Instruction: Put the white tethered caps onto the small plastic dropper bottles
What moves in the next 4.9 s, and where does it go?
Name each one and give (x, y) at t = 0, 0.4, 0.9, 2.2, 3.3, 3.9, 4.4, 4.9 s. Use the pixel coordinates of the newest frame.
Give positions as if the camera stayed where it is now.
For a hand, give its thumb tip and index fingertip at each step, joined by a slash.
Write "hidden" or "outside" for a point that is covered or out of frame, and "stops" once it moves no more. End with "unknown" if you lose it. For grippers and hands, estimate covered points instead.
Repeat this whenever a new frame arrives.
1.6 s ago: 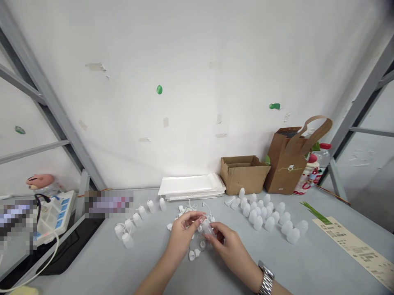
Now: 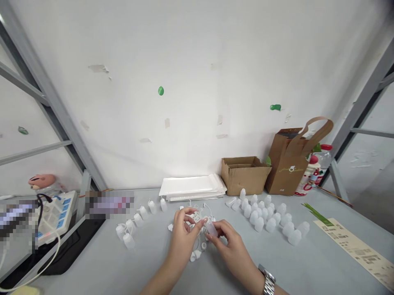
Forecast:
left hand: (204, 218)/(199, 213) (207, 220)/(211, 219) (204, 217)/(211, 218) (210, 224)/(210, 220) (211, 227)/(218, 221) (207, 226)/(216, 220) (205, 227)/(213, 220) (205, 223)/(212, 221)
right hand: (210, 234)/(207, 230) (209, 235)/(208, 233) (207, 236)/(205, 233) (208, 235)/(206, 229) (208, 238)/(210, 240) (207, 238)/(213, 243) (205, 242)/(214, 243) (205, 243)/(214, 242)

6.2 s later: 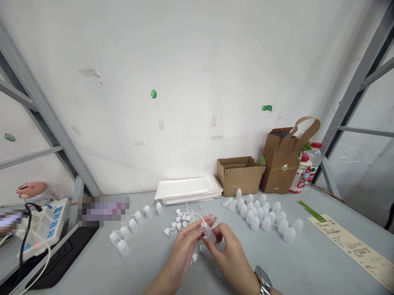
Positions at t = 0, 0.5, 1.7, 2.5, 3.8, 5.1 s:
small translucent dropper bottle: (209, 234) (210, 235) (209, 237) (207, 236) (207, 243) (198, 231)
left hand: (204, 228)/(211, 218) (204, 228)/(211, 218) (203, 228)/(209, 224) (202, 229)/(210, 221) (203, 230)/(207, 223) (206, 227)/(193, 228)
right hand: (206, 236)/(212, 242) (210, 236)/(210, 241) (205, 239)/(211, 244) (203, 240)/(211, 246) (208, 247)/(203, 255) (209, 218)/(209, 223)

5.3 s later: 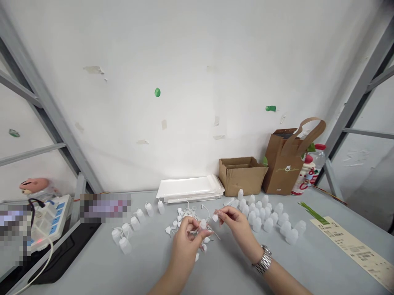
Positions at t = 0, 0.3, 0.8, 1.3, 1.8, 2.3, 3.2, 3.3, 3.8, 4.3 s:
small translucent dropper bottle: (201, 230) (206, 234) (201, 233) (204, 236) (207, 236) (204, 232) (205, 232) (204, 231) (203, 234) (201, 232)
white tethered cap: (204, 224) (210, 229) (211, 228) (212, 234) (215, 236) (212, 229) stops
left hand: (208, 229)/(197, 230) (210, 237)/(202, 232) (205, 233)/(201, 214) (204, 240)/(205, 216) (205, 238)/(206, 214) (202, 234)/(204, 211) (200, 234)/(205, 216) (200, 232)/(200, 213) (204, 235)/(202, 214) (204, 232)/(199, 212)
right hand: (217, 211)/(217, 219) (214, 221)/(215, 229) (214, 229)/(209, 226) (218, 232)/(208, 233) (221, 232)/(210, 235) (215, 232)/(211, 230) (212, 220)/(216, 239) (216, 217)/(217, 227) (223, 213)/(220, 218) (221, 215)/(221, 221)

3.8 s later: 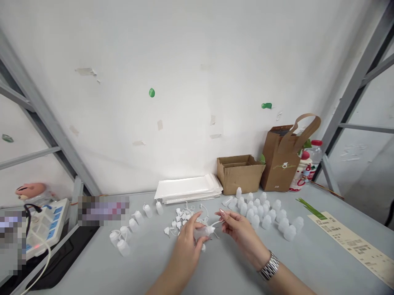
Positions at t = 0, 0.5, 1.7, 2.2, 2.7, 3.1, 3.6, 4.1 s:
right hand: (221, 212)/(218, 217) (219, 214)/(219, 220) (216, 217)/(221, 228) stops

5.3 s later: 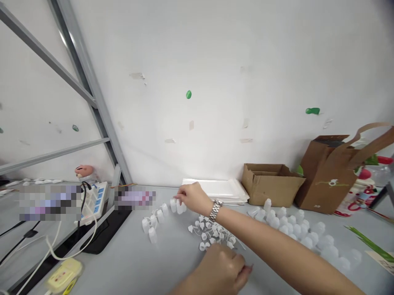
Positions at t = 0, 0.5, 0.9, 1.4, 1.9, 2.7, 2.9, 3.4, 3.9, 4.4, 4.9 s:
small translucent dropper bottle: (181, 207) (171, 215) stops
white tethered cap: (179, 201) (169, 208) stops
small translucent dropper bottle: hidden hidden hidden (288, 235) (275, 251) (246, 224) (241, 229) (234, 240) (239, 237) stops
white tethered cap: hidden hidden hidden hidden (218, 230) (220, 228) (224, 225) (225, 227) (232, 227) stops
left hand: (246, 270)/(239, 272) (249, 277)/(243, 270) (247, 276)/(239, 275) (218, 223)/(219, 214) (220, 229)/(219, 240) (220, 228)/(223, 230) (226, 223)/(223, 223) (227, 222)/(224, 225) (230, 224)/(234, 225) (232, 230)/(238, 227) (232, 228)/(238, 228)
right hand: (177, 194)/(179, 203) (167, 203)/(169, 207) (227, 208)/(223, 208) (288, 233)/(295, 232) (272, 244)/(280, 254) (240, 228)/(236, 227) (236, 233)/(233, 237) (230, 243)/(232, 254) (233, 237)/(230, 246) (232, 241)/(228, 242) (232, 241)/(230, 243)

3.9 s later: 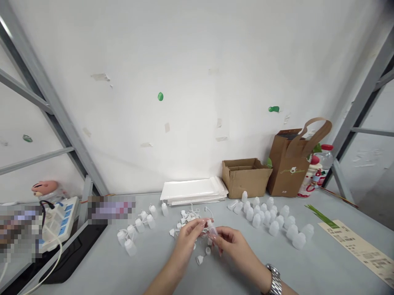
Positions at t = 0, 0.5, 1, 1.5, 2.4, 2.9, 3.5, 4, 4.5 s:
left hand: (207, 222)/(211, 222) (207, 227)/(214, 223) (208, 225)/(214, 224) (207, 222)/(208, 219) (210, 228)/(215, 221) (209, 234)/(217, 227) (209, 225)/(213, 224) (211, 230)/(217, 222) (213, 231)/(217, 225)
right hand: (209, 234)/(208, 243) (208, 238)/(206, 239) (209, 238)/(208, 240) (208, 241)/(207, 245) (210, 242)/(213, 246) (208, 244)/(215, 252) (210, 241)/(215, 246) (213, 239)/(212, 245) (217, 240)/(213, 243)

